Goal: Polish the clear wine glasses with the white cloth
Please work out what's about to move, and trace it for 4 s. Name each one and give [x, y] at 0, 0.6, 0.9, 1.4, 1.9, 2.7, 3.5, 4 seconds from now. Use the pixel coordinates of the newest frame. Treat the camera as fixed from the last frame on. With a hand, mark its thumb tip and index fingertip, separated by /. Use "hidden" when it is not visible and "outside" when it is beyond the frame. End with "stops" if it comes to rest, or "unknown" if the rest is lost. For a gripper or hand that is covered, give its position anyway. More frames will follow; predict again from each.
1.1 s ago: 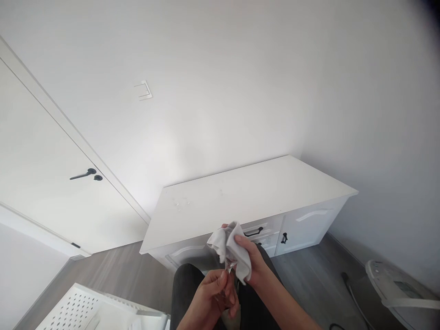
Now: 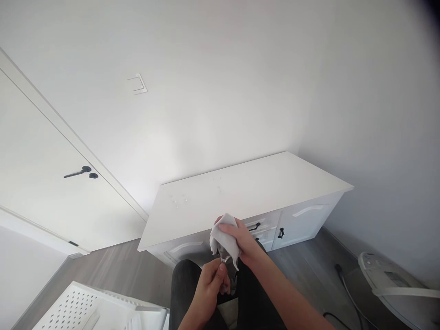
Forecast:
white cloth: [225, 237] [221, 244] [223, 238] [218, 242] [215, 242] [217, 253] [209, 276] hidden
clear wine glass: [224, 255] [224, 258] [223, 256] [222, 263] [218, 261] [224, 270] [208, 278] [200, 275]
left hand: [225, 262]/[227, 284] [227, 266]/[227, 282] [225, 266]/[226, 285] [225, 271]/[225, 279] [219, 266]/[222, 287] [221, 268]/[221, 262] [212, 262]/[214, 255] [209, 265]/[211, 263]
right hand: [219, 226]/[218, 226] [216, 239]/[215, 238] [221, 229]/[219, 227] [211, 243]/[216, 223] [211, 234]/[211, 224] [212, 254]/[215, 235] [202, 295]/[200, 280] unknown

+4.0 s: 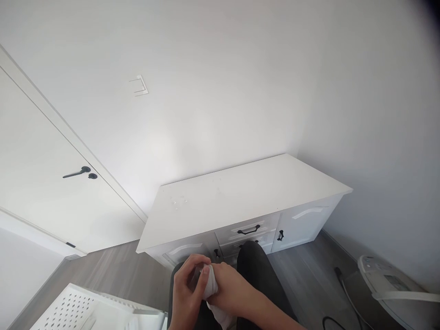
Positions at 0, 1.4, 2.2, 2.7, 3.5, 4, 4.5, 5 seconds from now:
white cloth: hidden [220, 260] [241, 286] [206, 288] [212, 274] [215, 286] [222, 295] [220, 263]
clear wine glass: [199, 277] [204, 277] [201, 273] [198, 279] [194, 275] [200, 280] [211, 282] [218, 259]
left hand: [208, 266]/[210, 265] [200, 262]/[201, 266] [199, 257]/[201, 261] [195, 260]/[197, 262] [197, 261]/[199, 261] [206, 264]/[208, 265] [211, 257]/[214, 262] [226, 246]/[230, 249]

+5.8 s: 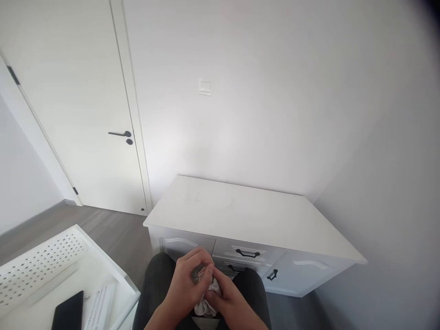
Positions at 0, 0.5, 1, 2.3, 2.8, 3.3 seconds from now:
white cloth: [208, 298] [210, 321] [209, 302] outside [277, 262] [335, 242]
clear wine glass: [201, 278] [199, 311] [193, 311] [194, 311] [193, 262] [201, 251]
left hand: [214, 266]/[214, 276] [205, 281]/[210, 295] [209, 277]/[214, 287] [197, 271]/[203, 293] [171, 237]/[178, 244] [185, 247]/[188, 247]
right hand: [205, 295]/[199, 276] [205, 322]/[198, 311] [213, 276]/[201, 270] outside/[196, 322] [283, 257]/[267, 246] [325, 247]/[310, 209]

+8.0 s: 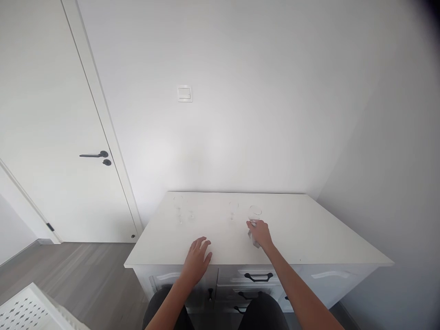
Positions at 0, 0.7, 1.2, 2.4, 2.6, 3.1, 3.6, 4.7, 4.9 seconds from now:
white cloth: [254, 238] [246, 228] [247, 232] [242, 234] [240, 235] [223, 236] [220, 235] [225, 231] [222, 232]
clear wine glass: [255, 218] [245, 212] [243, 212] [243, 212] [243, 212] [243, 212] [243, 212] hidden hidden
clear wine glass: [191, 213] [191, 213] [188, 213] [199, 220] [201, 226] [204, 233] [207, 232] [209, 232] [210, 232]
left hand: [207, 251]/[211, 245] [198, 229]/[199, 230] [196, 220]/[192, 216] [206, 224]/[204, 218] [209, 234]/[206, 224] [207, 232]/[205, 225] [207, 230]/[205, 223] [210, 232]/[208, 222] [211, 233]/[210, 223]
right hand: [248, 222]/[250, 228] [242, 216]/[246, 217] [247, 230]/[248, 230] [241, 230]/[242, 233] [239, 231]/[238, 231] [235, 229]/[227, 226] [222, 231]/[224, 227] stops

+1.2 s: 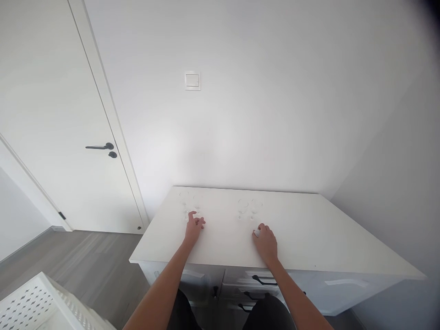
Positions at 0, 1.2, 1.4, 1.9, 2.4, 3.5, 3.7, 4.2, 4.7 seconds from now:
white cloth: [256, 233] [251, 235] [249, 236] [232, 236] [229, 236] [234, 231] [231, 232] [223, 230] [222, 235]
clear wine glass: [195, 210] [206, 219] [208, 225] [212, 233] [214, 231] [217, 232] [218, 232] [213, 231] [215, 235]
left hand: [203, 218]/[199, 213] [214, 223]/[211, 216] [217, 233]/[213, 223] [215, 231]/[212, 223] [215, 230]/[212, 222] [218, 232]/[216, 220] [220, 233]/[218, 221] [213, 229]/[211, 219] [218, 234]/[219, 226]
right hand: [257, 231]/[257, 231] [251, 230]/[251, 233] [249, 232]/[247, 232] [245, 230]/[236, 226] [231, 231]/[232, 227] [234, 233]/[233, 225] [234, 233]/[233, 229] [221, 239]/[225, 228] [221, 242]/[222, 225]

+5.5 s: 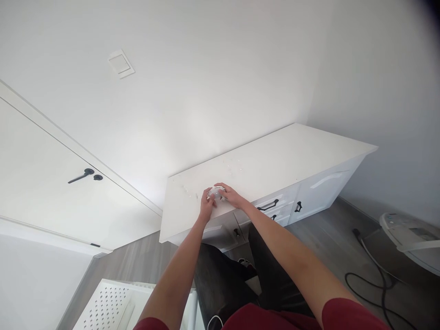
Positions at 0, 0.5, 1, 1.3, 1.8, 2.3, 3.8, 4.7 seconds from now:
white cloth: [216, 192] [219, 190] [219, 192] [219, 191] [219, 191] [219, 191] [225, 183] [232, 175]
right hand: [218, 190]/[215, 186] [221, 187]/[215, 184] [220, 188]/[215, 182] [220, 187]/[216, 180] [221, 187]/[219, 178] [221, 186]/[218, 180] [227, 185]/[225, 181] [235, 176]/[234, 178]

